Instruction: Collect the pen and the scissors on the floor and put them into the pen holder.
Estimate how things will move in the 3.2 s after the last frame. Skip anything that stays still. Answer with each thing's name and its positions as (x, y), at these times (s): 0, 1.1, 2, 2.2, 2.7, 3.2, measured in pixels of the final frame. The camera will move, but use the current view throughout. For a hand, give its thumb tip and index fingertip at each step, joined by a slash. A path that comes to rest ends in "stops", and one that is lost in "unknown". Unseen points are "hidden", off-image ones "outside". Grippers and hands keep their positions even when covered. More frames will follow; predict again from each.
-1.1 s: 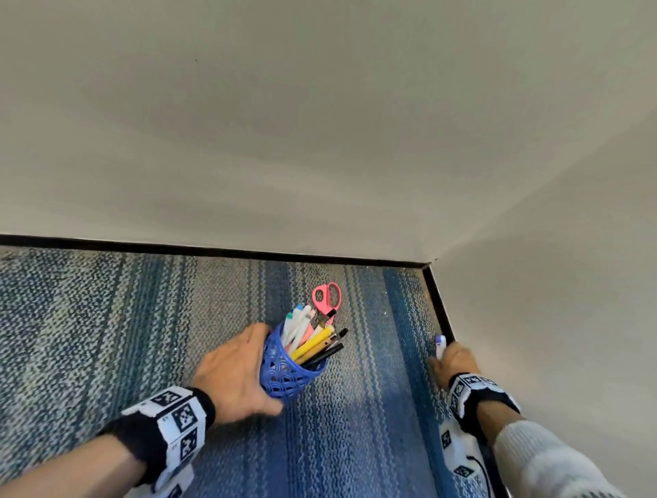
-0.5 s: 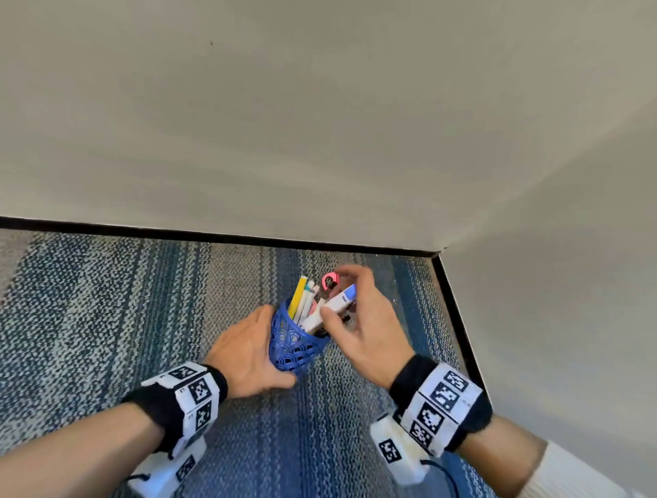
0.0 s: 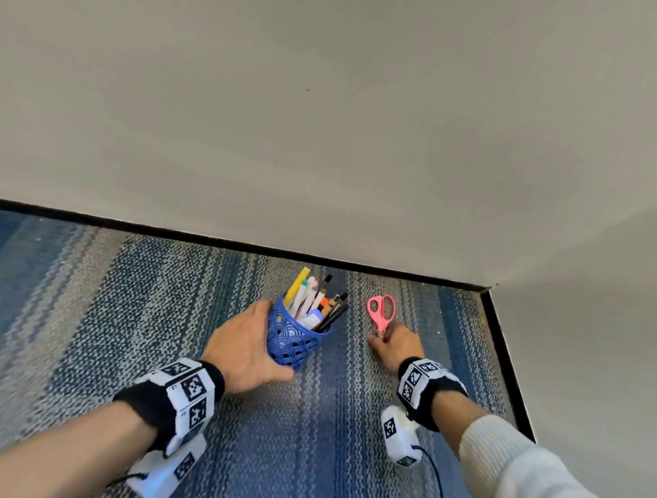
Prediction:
blue mesh pen holder: (294, 336) (441, 215) hidden hidden hidden hidden
pink scissors: (381, 315) (465, 177) hidden hidden hidden hidden
white pen with blue cap: (311, 319) (474, 193) hidden hidden hidden hidden
left hand: (300, 371)/(280, 319) (469, 266)/(439, 176) unknown
right hand: (370, 337)/(383, 343) (477, 232)/(481, 183) unknown

